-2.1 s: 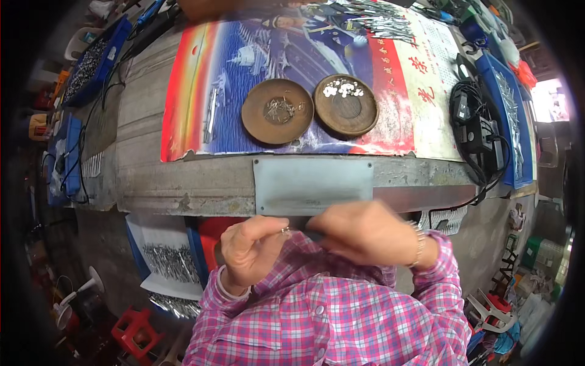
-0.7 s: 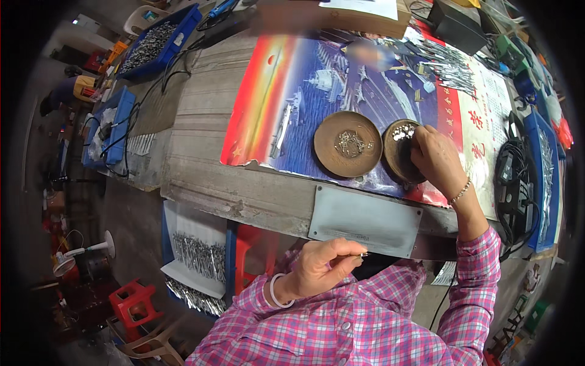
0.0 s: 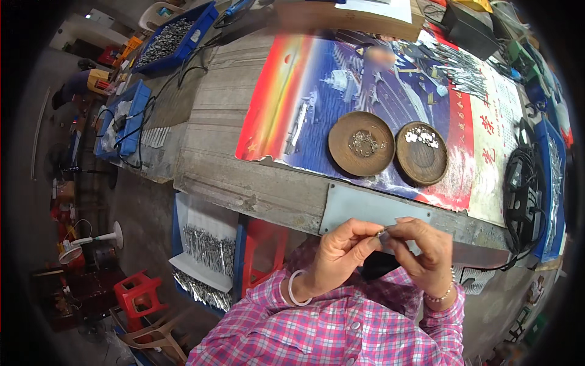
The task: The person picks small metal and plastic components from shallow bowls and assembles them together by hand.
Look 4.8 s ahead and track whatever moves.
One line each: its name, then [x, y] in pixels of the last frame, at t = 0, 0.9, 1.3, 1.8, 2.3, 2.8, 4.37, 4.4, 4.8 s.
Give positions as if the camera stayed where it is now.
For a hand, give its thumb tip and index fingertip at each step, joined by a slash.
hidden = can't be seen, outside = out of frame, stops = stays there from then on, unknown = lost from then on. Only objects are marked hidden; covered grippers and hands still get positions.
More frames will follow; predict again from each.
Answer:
slim silver metal tool: [378, 234] [378, 235] [382, 241] [386, 255] [381, 246] [387, 249] [382, 245] [382, 245] [353, 237]
small shiny cap: [386, 230] [388, 242] [386, 239] [390, 253] [383, 244] hidden hidden hidden hidden
left hand: [374, 244]/[380, 231] [373, 246]/[379, 223] [376, 252]/[385, 231] [377, 266]/[389, 250] [375, 258]/[380, 243] [379, 263]/[387, 249] [374, 261]/[378, 246] [374, 259]/[379, 244] [347, 248]/[349, 233]
right hand: [394, 242]/[394, 231] [392, 247]/[395, 239] [384, 246]/[391, 244] [388, 260]/[397, 251] [379, 248]/[388, 246] [388, 248]/[390, 251] [388, 243]/[395, 235] [394, 237]/[393, 236] [376, 258]/[376, 248]

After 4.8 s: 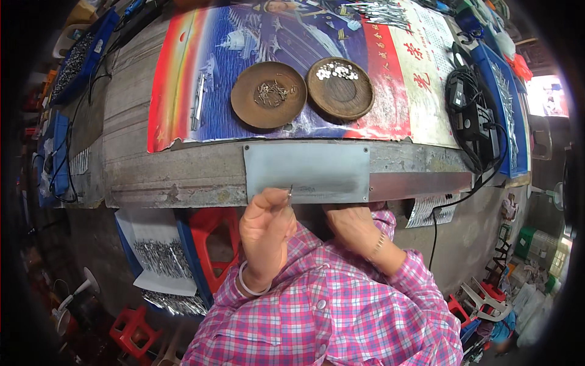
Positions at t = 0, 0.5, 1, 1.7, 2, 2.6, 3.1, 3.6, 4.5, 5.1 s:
slim silver metal tool: [289, 197] [301, 220] [312, 214] [329, 218] [321, 220] [332, 215] [328, 222] [316, 213] [352, 178] [317, 178]
left hand: [286, 210]/[282, 193] [296, 234]/[292, 217] [306, 225]/[307, 203] [324, 231]/[329, 210] [318, 233]/[318, 216] [326, 233]/[327, 219] [324, 239]/[324, 220] [311, 231]/[306, 214] [336, 184]/[348, 174] [310, 193]/[328, 176]
right hand: [329, 213]/[327, 204] [315, 178]/[314, 170] [342, 228]/[340, 217] [331, 220]/[340, 214] [326, 222]/[333, 213] [321, 218]/[326, 219] [344, 182]/[372, 151] [322, 231]/[359, 184] [292, 235]/[292, 228] [293, 220]/[287, 208]

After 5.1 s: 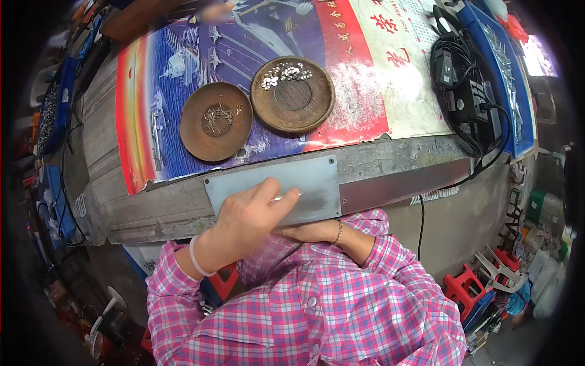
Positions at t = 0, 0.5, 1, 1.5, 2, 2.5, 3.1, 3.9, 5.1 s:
slim silver metal tool: [282, 198] [306, 193] [284, 216] [259, 230] hidden hidden hidden [268, 240] [269, 240]
left hand: [277, 213]/[293, 194] [300, 212]/[315, 191] [279, 234]/[285, 213] [256, 244]/[254, 220] [267, 247]/[262, 229] [270, 252]/[265, 234] [274, 250]/[268, 233] [268, 252]/[262, 235] [267, 251]/[260, 237]
right hand: [275, 232]/[269, 219] [273, 234]/[267, 226] [283, 264]/[282, 256] [261, 242]/[269, 231] [266, 235]/[275, 235] [262, 242]/[276, 239] [269, 241]/[274, 238] stops

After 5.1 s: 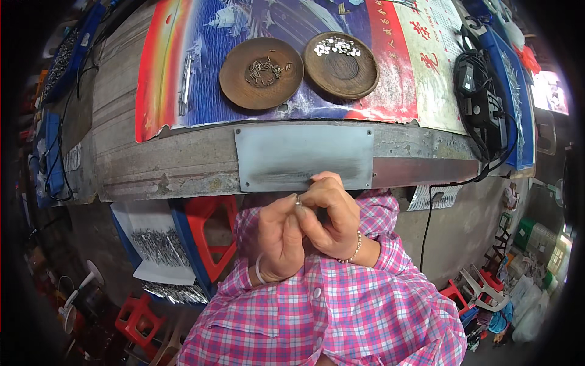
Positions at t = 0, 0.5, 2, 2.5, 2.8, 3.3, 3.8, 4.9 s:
slim silver metal tool: [298, 204] [304, 212] [330, 203] [220, 109] [179, 76] hidden hidden hidden
left hand: [291, 219]/[288, 200] [297, 222]/[294, 203] [316, 221]/[315, 200] [173, 141]/[171, 128] [171, 79]/[168, 71] [252, 20]/[256, 6] [378, 9]/[376, 4] [382, 17]/[379, 14]
right hand: [300, 207]/[304, 201] [305, 207]/[308, 202] [317, 205]/[321, 201] [325, 186]/[324, 182] [324, 186]/[323, 183] [316, 196]/[320, 191] [311, 205]/[312, 197] [310, 208]/[309, 200]

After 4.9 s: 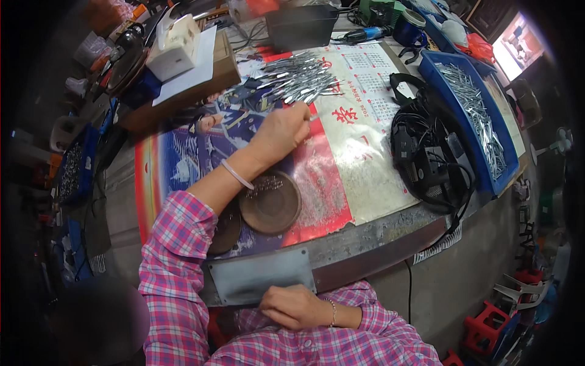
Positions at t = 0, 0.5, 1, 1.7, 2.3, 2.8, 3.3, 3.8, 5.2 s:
slim silver metal tool: [313, 118] [217, 256] [267, 312] [258, 315] [258, 315] [256, 309] [257, 299] [254, 304] [269, 319]
tiny metal spring: hidden hidden hidden hidden hidden [221, 227] [233, 237] [238, 256] [264, 319]
left hand: [305, 125]/[302, 122] [223, 271]/[226, 250] [261, 321]/[266, 310] [257, 322]/[259, 312] [256, 319]/[256, 314] [253, 315]/[253, 306] [255, 307]/[256, 300] [253, 306]/[254, 299] [268, 318]/[261, 312]
right hand: [268, 312]/[266, 307] [282, 298]/[281, 292] [238, 208]/[234, 200] [228, 202]/[227, 200] [230, 208]/[231, 203] [224, 228]/[227, 225] [235, 242]/[232, 231] [240, 258]/[243, 258] [260, 312]/[260, 307]

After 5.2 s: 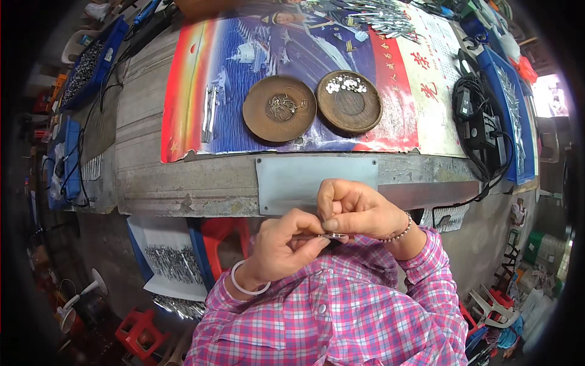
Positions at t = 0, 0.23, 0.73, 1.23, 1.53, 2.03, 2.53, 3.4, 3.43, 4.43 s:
slim silver metal tool: [329, 236] [333, 251] [315, 225] [317, 222] [315, 221] [312, 220] [311, 222] [310, 204] [312, 203] [318, 215]
tiny metal spring: [331, 233] [337, 250] hidden hidden hidden hidden hidden hidden hidden hidden
left hand: [320, 238]/[315, 229] [326, 251]/[319, 243] [312, 229]/[310, 225] [307, 230]/[313, 226] [309, 224]/[310, 221] [303, 224]/[310, 214] [303, 226]/[307, 215] [304, 214]/[310, 197] [304, 215]/[311, 197] [315, 226]/[313, 210]
right hand: [329, 223]/[327, 217] [329, 247]/[327, 244] [325, 231]/[325, 220] [324, 218]/[326, 226] [323, 237]/[327, 221] [366, 110]/[366, 104] [361, 92]/[365, 90] [332, 219]/[338, 215] [330, 221]/[337, 217] [317, 223]/[320, 214]

